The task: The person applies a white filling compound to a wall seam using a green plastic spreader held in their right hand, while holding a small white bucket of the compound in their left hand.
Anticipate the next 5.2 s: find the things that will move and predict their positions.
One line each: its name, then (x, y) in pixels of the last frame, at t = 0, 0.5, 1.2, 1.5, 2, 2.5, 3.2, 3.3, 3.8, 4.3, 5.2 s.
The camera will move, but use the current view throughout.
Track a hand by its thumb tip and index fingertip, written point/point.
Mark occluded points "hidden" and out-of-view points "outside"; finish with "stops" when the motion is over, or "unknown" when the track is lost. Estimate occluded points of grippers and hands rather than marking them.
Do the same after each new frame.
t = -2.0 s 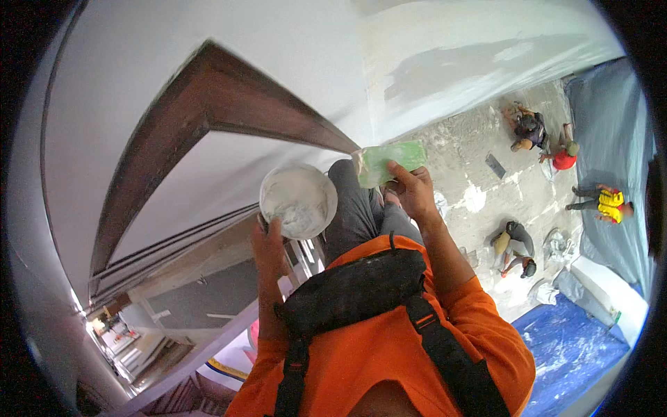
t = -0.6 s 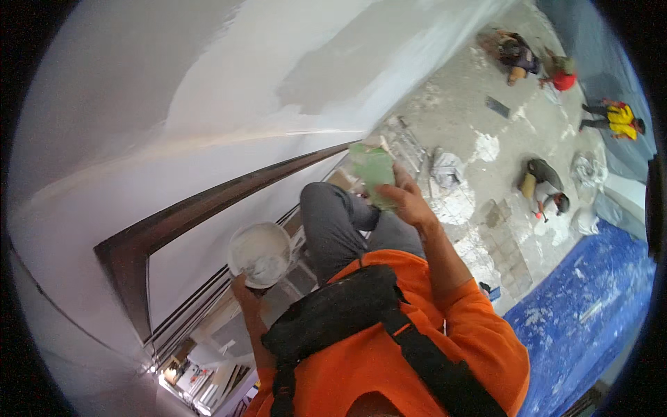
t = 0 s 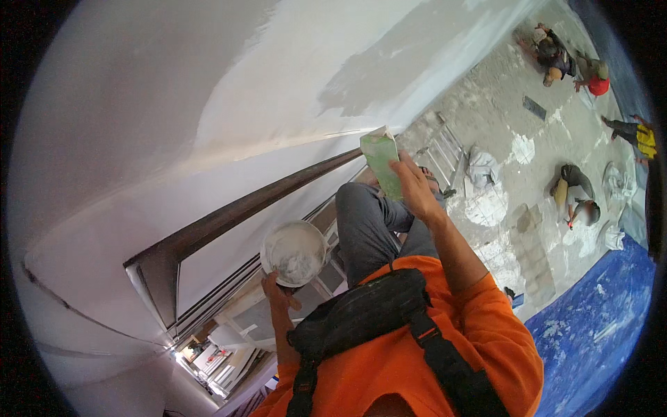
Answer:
small white bucket of compound: (294, 253) (290, 258) (287, 263) (283, 261) (287, 264) stops
green plastic spreader: (382, 160) (396, 163) (397, 158) (387, 153) (385, 152) (370, 151) (359, 145) (357, 146) (377, 141) (378, 135) (370, 137)
left hand: (278, 274)/(275, 264) (277, 282)/(275, 273) stops
right hand: (391, 160)/(380, 155) (409, 172)/(411, 168) (410, 168)/(409, 158) (394, 164)/(393, 158) (386, 159)/(386, 148) (368, 156)/(373, 140) (351, 149)/(366, 134) (349, 151)/(363, 136) (383, 147)/(380, 142) (385, 142)/(382, 136) (378, 142)/(377, 144)

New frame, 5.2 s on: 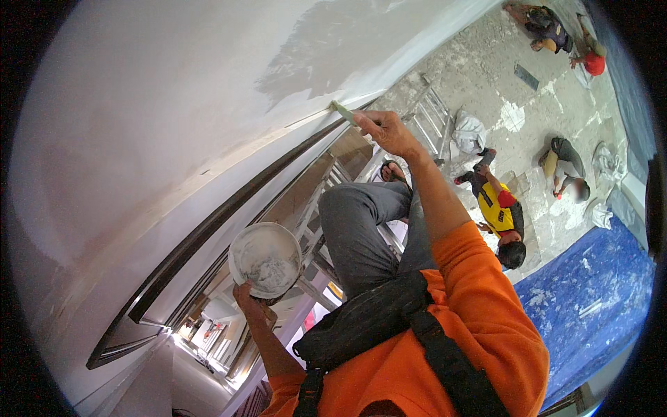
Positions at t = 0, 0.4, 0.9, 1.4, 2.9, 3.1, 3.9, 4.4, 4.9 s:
green plastic spreader: (345, 114) (356, 111) (328, 127) (336, 117) (333, 125) (335, 130) (339, 117) (340, 119) (328, 153)
right hand: (356, 120)/(354, 121) (368, 119)/(362, 120) (327, 142)/(329, 125) (345, 126)/(344, 123) (350, 130)/(341, 127) (339, 144)/(336, 127) (349, 123)/(346, 119) (358, 126)/(346, 121) (339, 159)/(333, 140)

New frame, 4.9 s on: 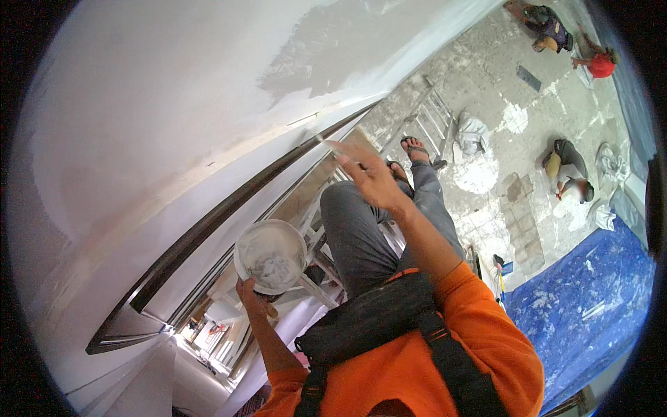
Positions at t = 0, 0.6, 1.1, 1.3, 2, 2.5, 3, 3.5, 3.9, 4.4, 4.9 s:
green plastic spreader: (333, 148) (359, 107) (356, 106) (352, 108) (342, 114) (332, 128) (354, 113) (336, 119) (340, 126) (348, 119) (330, 120)
left hand: (253, 278)/(250, 263) (252, 276)/(250, 262) (253, 278)/(250, 263) (254, 276)/(251, 262) (255, 277)/(253, 262) (256, 277)/(252, 261) (257, 276)/(254, 260) (257, 276)/(254, 258) (256, 276)/(255, 260) (257, 276)/(255, 260) (268, 278)/(254, 263)
right hand: (344, 154)/(339, 136) (370, 120)/(368, 107) (367, 115)/(361, 104) (365, 115)/(359, 102) (358, 121)/(351, 107) (337, 145)/(333, 120) (364, 127)/(360, 111) (352, 128)/(344, 112) (349, 142)/(338, 115) (358, 132)/(347, 112) (343, 132)/(337, 119)

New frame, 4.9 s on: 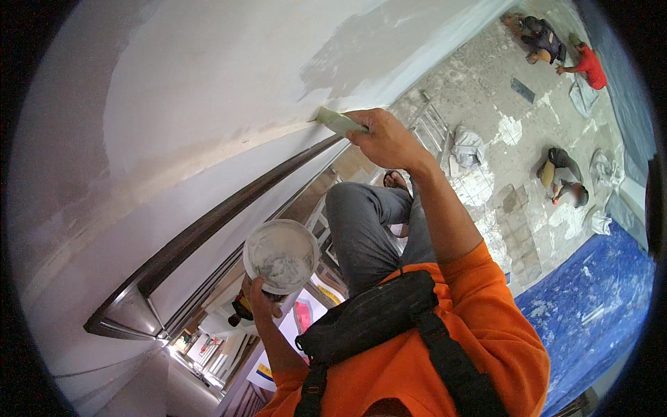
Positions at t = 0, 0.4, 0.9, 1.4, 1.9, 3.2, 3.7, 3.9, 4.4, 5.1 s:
green plastic spreader: (341, 123) (339, 134) (353, 125) (337, 124) (339, 144) (349, 141) (331, 132) (344, 132) (349, 137) (366, 113)
right hand: (353, 134)/(346, 123) (346, 153)/(335, 122) (358, 136)/(348, 120) (351, 137)/(341, 123) (349, 153)/(334, 127) (357, 152)/(338, 125) (341, 143)/(329, 126) (357, 148)/(344, 133) (351, 147)/(348, 130) (371, 125)/(376, 110)

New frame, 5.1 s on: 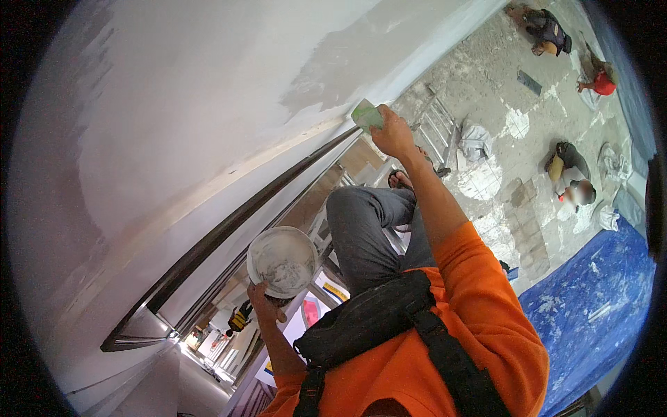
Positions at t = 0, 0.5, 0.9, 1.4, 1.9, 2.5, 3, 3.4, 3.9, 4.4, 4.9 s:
green plastic spreader: (367, 116) (362, 121) (355, 126) (330, 132) (359, 140) (363, 118) (364, 124) (364, 122) (356, 125) (355, 121) (338, 131)
left hand: (269, 288)/(263, 279) (266, 281)/(265, 268) (268, 279)/(266, 265) (270, 280)/(264, 265) (264, 279)/(266, 268) (265, 282)/(264, 270) (270, 286)/(264, 275) (267, 282)/(266, 268) (268, 281)/(265, 267) (269, 282)/(261, 268) (269, 280)/(267, 264)
right hand: (372, 128)/(378, 113) (366, 130)/(369, 114) (358, 133)/(361, 120) (344, 142)/(345, 127) (364, 145)/(364, 132) (367, 124)/(371, 115) (368, 133)/(372, 124) (365, 126)/(371, 117) (362, 132)/(368, 123) (368, 129)/(364, 118) (355, 140)/(347, 129)

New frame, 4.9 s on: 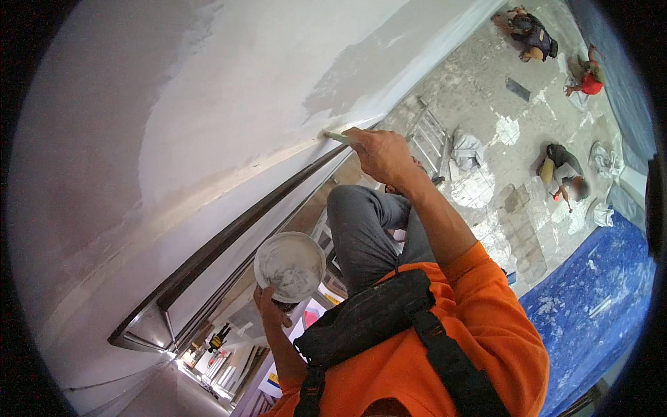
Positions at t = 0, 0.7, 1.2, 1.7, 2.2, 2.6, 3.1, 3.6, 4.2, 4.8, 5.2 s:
green plastic spreader: (341, 139) (361, 129) (346, 148) (356, 131) (328, 156) (352, 155) (343, 147) (330, 149) (346, 142) (369, 132) (361, 136)
right hand: (357, 146)/(349, 137) (368, 144)/(363, 131) (357, 161)/(355, 147) (370, 141)/(366, 131) (331, 173)/(329, 145) (357, 165)/(340, 144) (356, 157)/(344, 140) (348, 158)/(332, 141) (355, 150)/(347, 134) (376, 142)/(367, 128) (369, 146)/(364, 130)

